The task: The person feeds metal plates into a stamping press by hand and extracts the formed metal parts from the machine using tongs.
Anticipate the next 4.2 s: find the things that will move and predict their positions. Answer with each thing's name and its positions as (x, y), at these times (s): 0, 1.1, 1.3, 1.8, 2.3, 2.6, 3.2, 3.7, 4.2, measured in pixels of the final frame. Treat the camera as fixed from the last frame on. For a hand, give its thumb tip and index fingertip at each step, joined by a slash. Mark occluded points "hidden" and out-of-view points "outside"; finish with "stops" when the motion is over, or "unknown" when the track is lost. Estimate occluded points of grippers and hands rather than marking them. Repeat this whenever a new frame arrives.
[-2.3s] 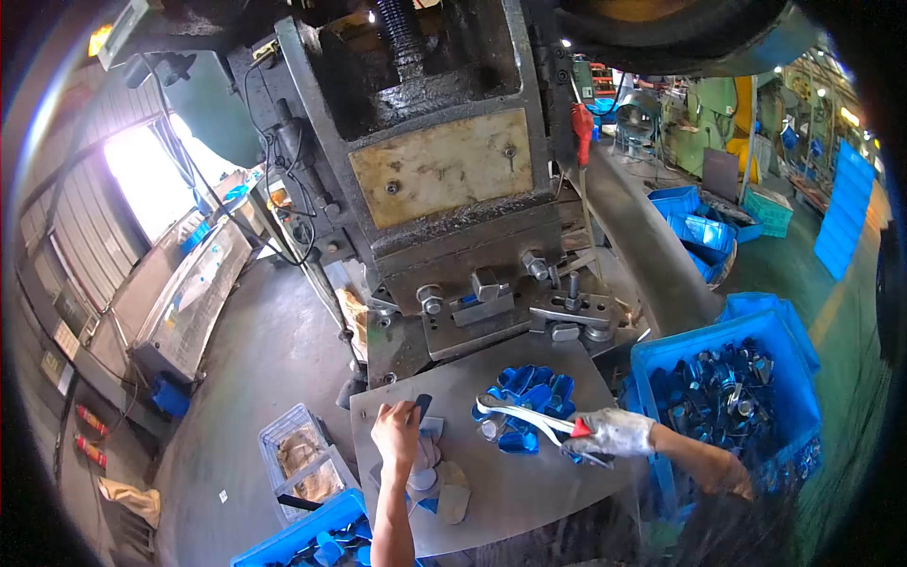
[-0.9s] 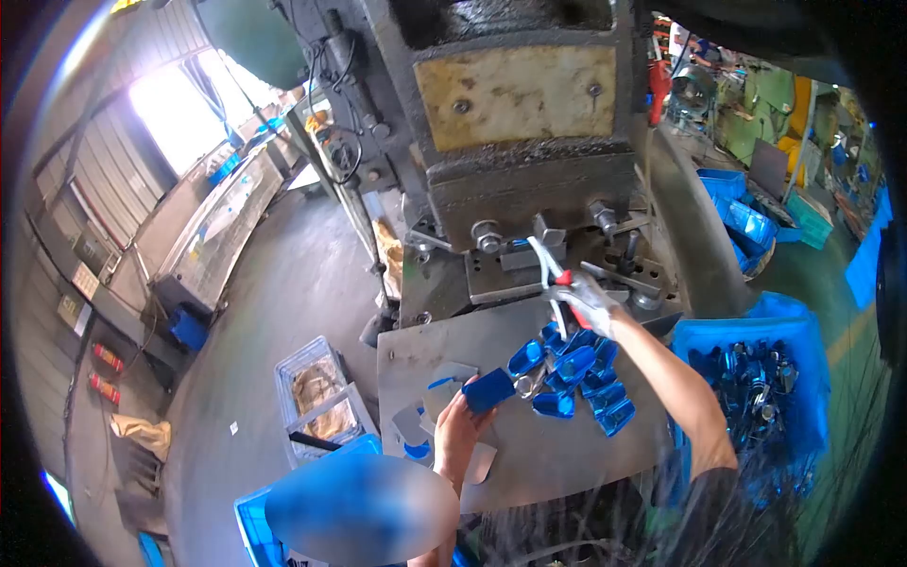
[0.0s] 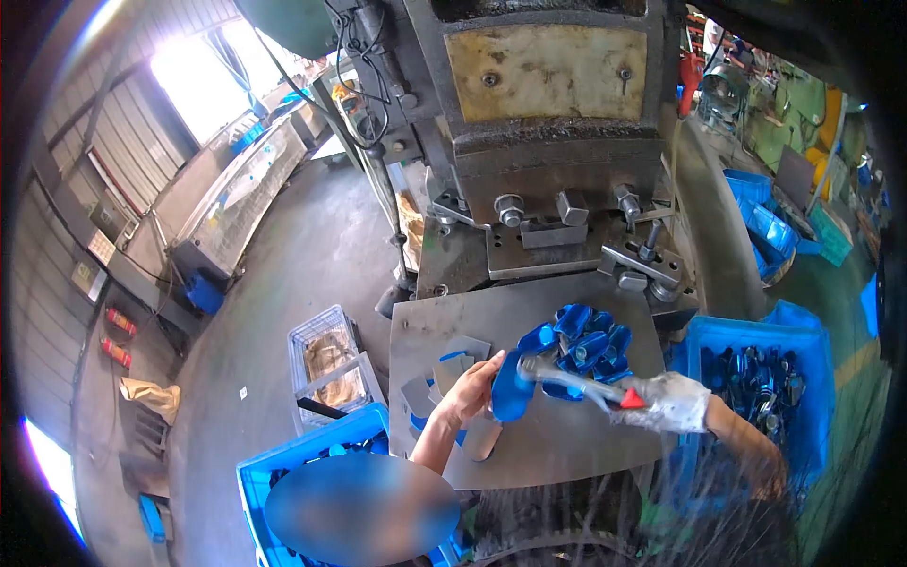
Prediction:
red-handled metal tongs: (588, 388) (586, 379) (582, 387) (586, 256) (607, 250) (607, 250) (609, 236) (611, 242) (628, 339)
blue-coated metal plate: (512, 383) (517, 347) (514, 359) (544, 222) stops
blue-coated metal plate: (507, 404) (507, 373) (493, 379) (518, 406) (517, 405) (512, 403) (516, 411) (520, 414) (521, 389)
left hand: (505, 355)/(523, 369) (504, 331)/(516, 344) (500, 335)/(511, 352) (514, 401)/(516, 377) (509, 399)/(512, 388) (504, 398)/(506, 388) (509, 403)/(509, 391) (507, 402)/(507, 398) (508, 388)/(502, 379)
right hand: (620, 416)/(624, 395) (606, 421)/(614, 386) (611, 426)/(616, 393) (591, 279)/(603, 270) (610, 265)/(618, 257) (612, 264)/(618, 260) (611, 247)/(621, 244) (609, 255)/(617, 262) (637, 371)/(633, 374)

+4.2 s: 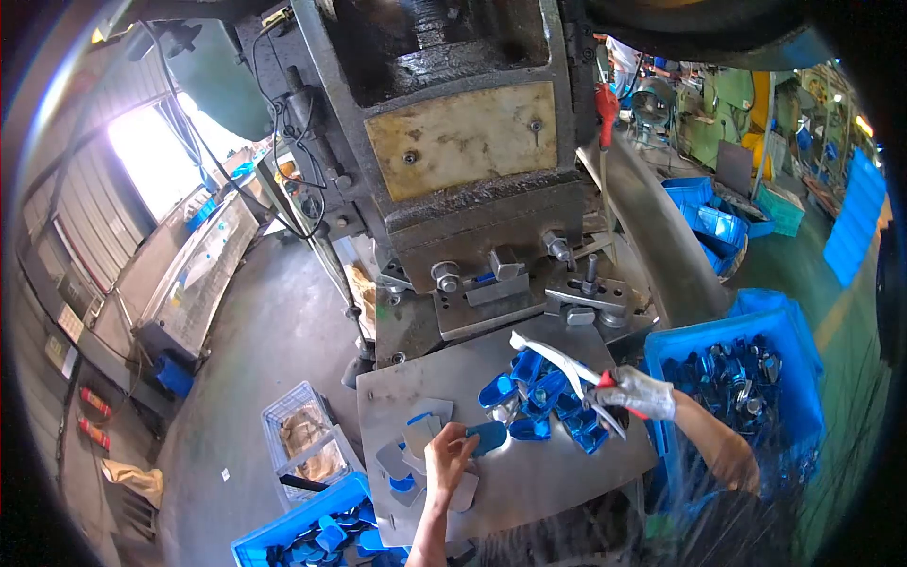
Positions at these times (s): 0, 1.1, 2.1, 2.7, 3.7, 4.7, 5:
red-handled metal tongs: (578, 373) (519, 306) (559, 336) (539, 298) (555, 389) (567, 414) (545, 325)
blue-coated metal plate: (486, 438) (468, 435) (500, 305) (483, 279) stops
left hand: (474, 439)/(468, 432) (449, 437)/(451, 435) (442, 452)/(420, 425) (449, 440)/(418, 414) (443, 443)/(423, 419) (425, 438)/(415, 432) (433, 444)/(421, 439)
right hand: (592, 400)/(591, 403) (516, 324)/(523, 330) (571, 366)/(586, 355) (539, 317)/(551, 309) (572, 409)/(584, 401) (585, 441)/(588, 438) (552, 355)/(555, 357)

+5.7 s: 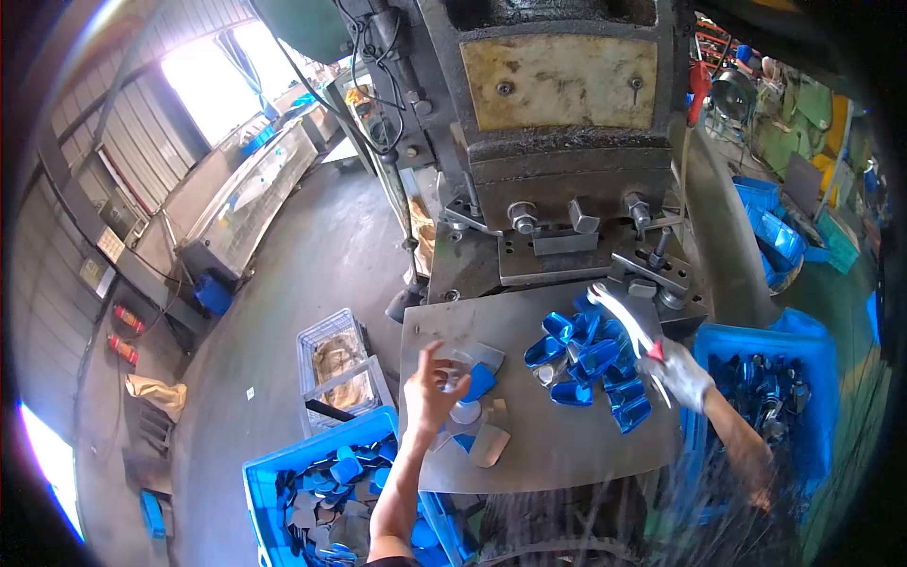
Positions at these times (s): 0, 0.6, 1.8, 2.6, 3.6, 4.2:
red-handled metal tongs: (636, 335) (570, 409) (617, 250) (598, 397) (600, 272) (621, 369)
blue-coated metal plate: (488, 375) (503, 374) (556, 229) (556, 229) (556, 229) (555, 327)
blue-coated metal plate: hidden hidden (526, 410) (527, 382) (530, 388) (531, 377)
left hand: (465, 378)/(443, 346) (487, 382)/(495, 362) (517, 409)/(517, 398) (503, 382)/(524, 371) (505, 395)/(522, 388) (497, 381)/(522, 374)
right hand: (650, 380)/(640, 364) (580, 449)/(596, 420) (618, 265)/(626, 265) (616, 432)/(613, 425) (601, 300)/(605, 306) (631, 404)/(645, 389)

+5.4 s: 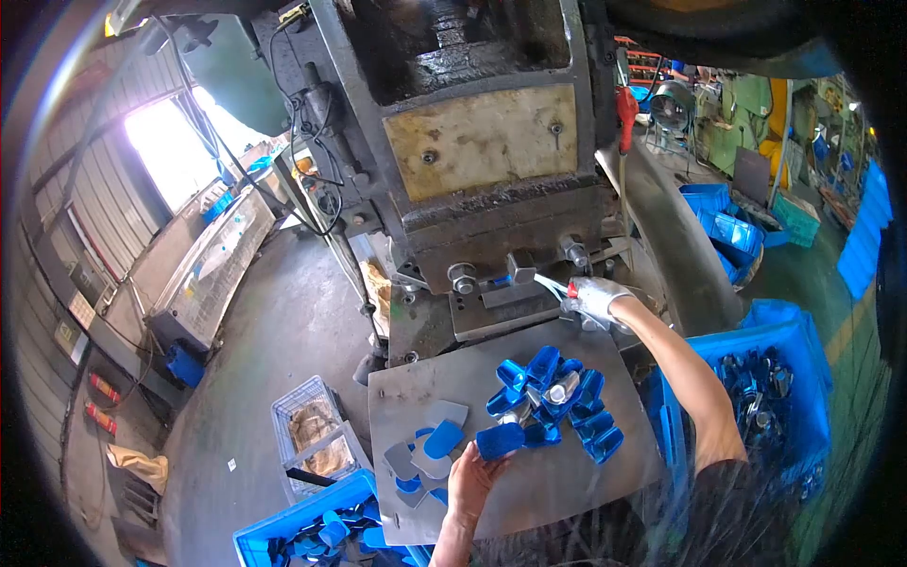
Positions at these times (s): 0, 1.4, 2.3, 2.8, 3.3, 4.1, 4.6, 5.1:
red-handled metal tongs: (561, 289) (564, 375) (569, 425) (556, 314) (557, 297) (573, 435) (558, 481) (559, 334)
blue-coated metal plate: (499, 439) (504, 434) (506, 426) (506, 285) (502, 278) stops
left hand: (470, 444)/(490, 439) (480, 444)/(492, 433) (469, 435)/(496, 422) (460, 451)/(446, 424) (460, 450)/(446, 426) (459, 452)/(441, 429) (442, 451)/(437, 429) (459, 451)/(449, 421)
right hand: (564, 304)/(574, 300) (581, 408)/(593, 403) (592, 457)/(604, 437) (569, 338)/(583, 330) (558, 312)/(573, 307) (600, 458)/(605, 454) (583, 507)/(588, 493) (568, 361)/(575, 361)

